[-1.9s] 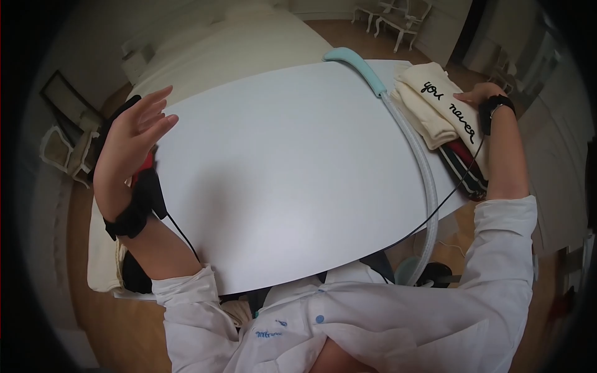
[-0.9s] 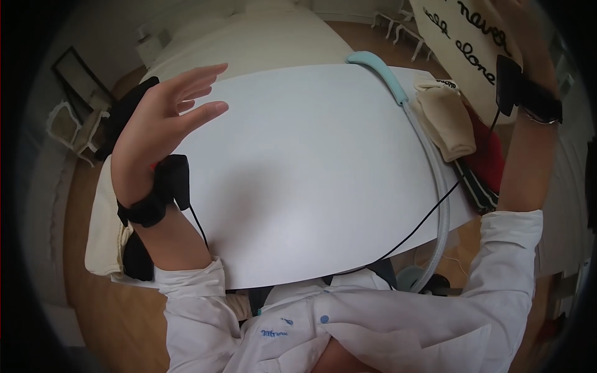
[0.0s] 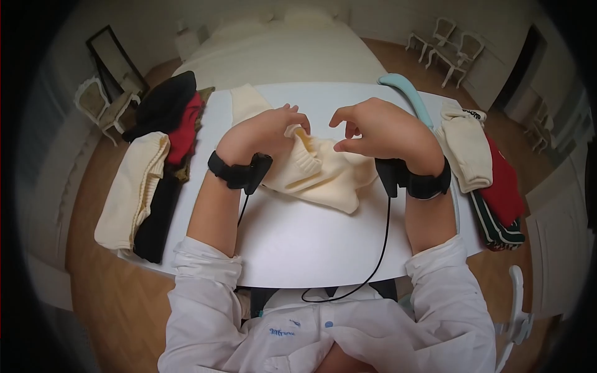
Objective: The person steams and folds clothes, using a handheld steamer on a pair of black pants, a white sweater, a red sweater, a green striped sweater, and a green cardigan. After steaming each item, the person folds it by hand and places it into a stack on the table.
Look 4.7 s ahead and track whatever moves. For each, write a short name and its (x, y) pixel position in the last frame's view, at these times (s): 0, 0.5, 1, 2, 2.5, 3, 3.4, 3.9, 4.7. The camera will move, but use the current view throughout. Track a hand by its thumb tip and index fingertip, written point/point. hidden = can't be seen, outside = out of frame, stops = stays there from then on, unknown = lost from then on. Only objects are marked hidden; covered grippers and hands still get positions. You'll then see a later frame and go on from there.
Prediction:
cream sweater with black cursive lettering: (312, 168) (303, 151) (328, 150) (338, 153) (348, 185) (334, 118) (303, 157) (297, 159) (292, 155)
left hand: (284, 141)/(301, 127) (268, 71)/(269, 54) (283, 105)/(281, 86) (243, 44)/(234, 45) (208, 46)/(196, 40) (273, 2)/outside (243, 118)/(238, 105) (213, 150)/(203, 138) (208, 122)/(211, 119)
right hand: (340, 146)/(338, 124) (311, 134)/(308, 108) (372, 57)/(370, 60) (415, 52)/(411, 47) (449, 60)/(444, 45) (389, 11)/(394, 11) (349, 126)/(352, 119) (353, 132)/(351, 120) (364, 139)/(361, 128)

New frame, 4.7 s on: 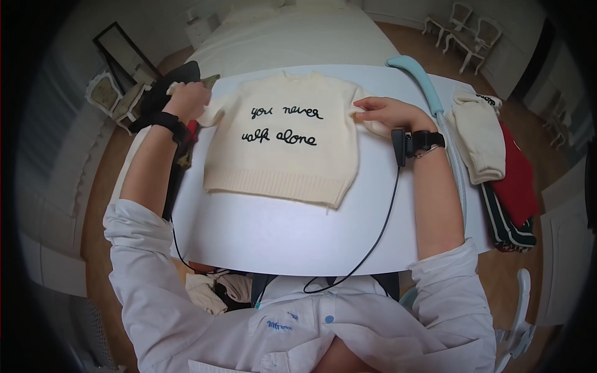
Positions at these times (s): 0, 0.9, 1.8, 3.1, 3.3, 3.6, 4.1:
cream sweater with black cursive lettering: (282, 135) (276, 133) (252, 127) (249, 135) stops
light blue handheld steamer: (421, 76) (421, 76) (421, 76) (414, 26) (388, 41) (390, 63) (387, 63)
left hand: (200, 106)/(203, 103) (314, 200)/(330, 158) (270, 146)/(270, 105) (270, 147)/(269, 104) (270, 146)/(269, 104) (270, 148)/(266, 106) (259, 147)/(267, 118)
right hand: (355, 117)/(356, 106) (376, 127)/(378, 105) (400, 99)/(403, 99) (428, 59)/(445, 62) (404, 69)/(418, 79) (403, 92)/(411, 105) (406, 95)/(420, 92)

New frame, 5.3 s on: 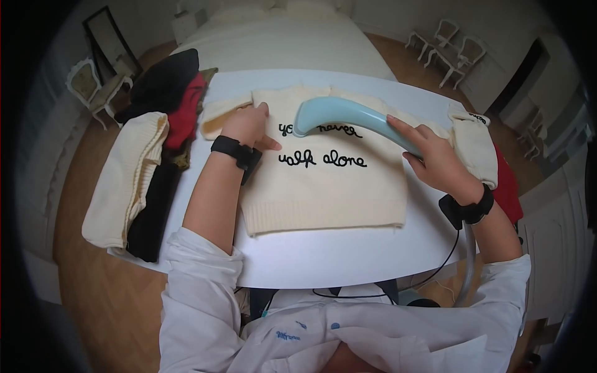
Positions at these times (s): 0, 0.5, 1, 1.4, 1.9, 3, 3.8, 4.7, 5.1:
light blue handheld steamer: (359, 115) (311, 89) (339, 104) (385, 126) (316, 96) (384, 139) (358, 147) (346, 195) (354, 181)
left hand: (274, 151)/(260, 116) (275, 149)/(254, 116) (274, 150)/(252, 118) (277, 151)/(253, 120) (276, 152)/(250, 131) (258, 124)/(241, 120) (257, 121)/(238, 124) (246, 117)/(243, 115) (245, 113)/(244, 114)
right hand: (408, 155)/(390, 117) (350, 120)/(324, 84) (389, 139)/(360, 101) (440, 169)/(413, 125) (363, 129)/(333, 91) (440, 184)/(412, 139) (417, 184)/(386, 147) (415, 219)/(390, 182) (428, 203)/(403, 168)

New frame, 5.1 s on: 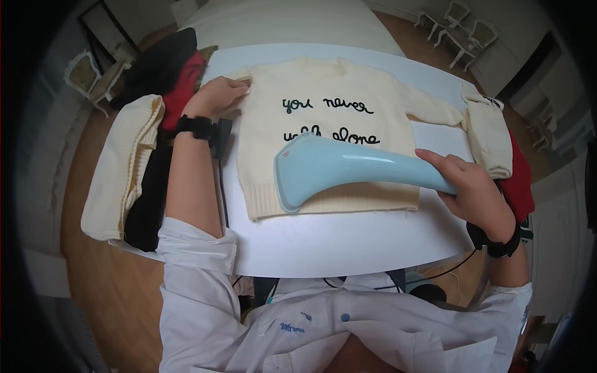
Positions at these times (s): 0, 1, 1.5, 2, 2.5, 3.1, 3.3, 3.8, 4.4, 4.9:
light blue handheld steamer: (366, 163) (392, 150) (395, 145) (340, 95) (426, 132) (362, 67) (378, 78) (449, 171) (425, 120) (380, 59)
left hand: (246, 90)/(245, 91) (254, 98)/(245, 86) (255, 104)/(243, 85) (255, 105)/(241, 86) (258, 108)/(243, 89) (261, 115)/(241, 97) stops
right hand: (444, 189)/(420, 150) (462, 178)/(441, 147) (469, 196)/(445, 156) (414, 141)/(369, 102) (503, 166)/(465, 131) (427, 108)/(392, 73) (447, 122)/(411, 85) (519, 221)/(493, 183) (497, 157)/(462, 122) (415, 91)/(394, 60)

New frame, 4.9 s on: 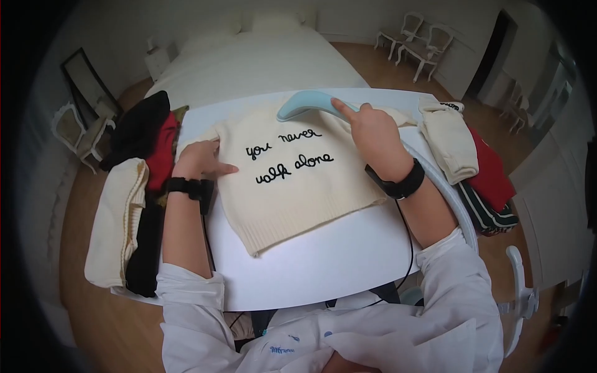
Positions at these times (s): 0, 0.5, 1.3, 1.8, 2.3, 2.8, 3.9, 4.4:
light blue handheld steamer: (325, 102) (354, 100) (358, 100) (384, 102) (413, 109) (404, 99) (413, 121) (405, 128)
left hand: (233, 172)/(215, 150) (223, 167)/(225, 138) (216, 164)/(223, 147) (216, 164)/(223, 146) (215, 158)/(221, 144) stops
right hand: (361, 123)/(337, 99) (402, 118)/(374, 93) (397, 116)/(371, 94) (423, 122)/(401, 96) (447, 126)/(430, 104) (430, 120)/(415, 94) (440, 152)/(431, 127) (443, 160)/(431, 133)

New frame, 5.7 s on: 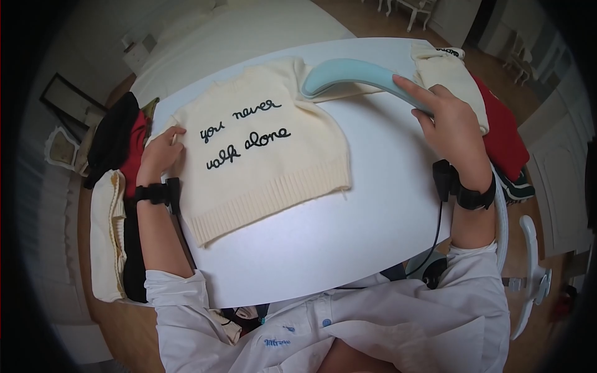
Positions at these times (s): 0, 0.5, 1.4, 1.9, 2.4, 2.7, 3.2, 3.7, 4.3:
light blue handheld steamer: (368, 74) (372, 75) (388, 57) (346, 88) (337, 97) (323, 116) (312, 117) stops
right hand: (422, 112)/(400, 79) (425, 113)/(401, 78) (436, 103)/(416, 68) (404, 122)/(375, 91) (401, 123)/(371, 94) (390, 145)/(355, 117) (390, 147)/(355, 115) stops

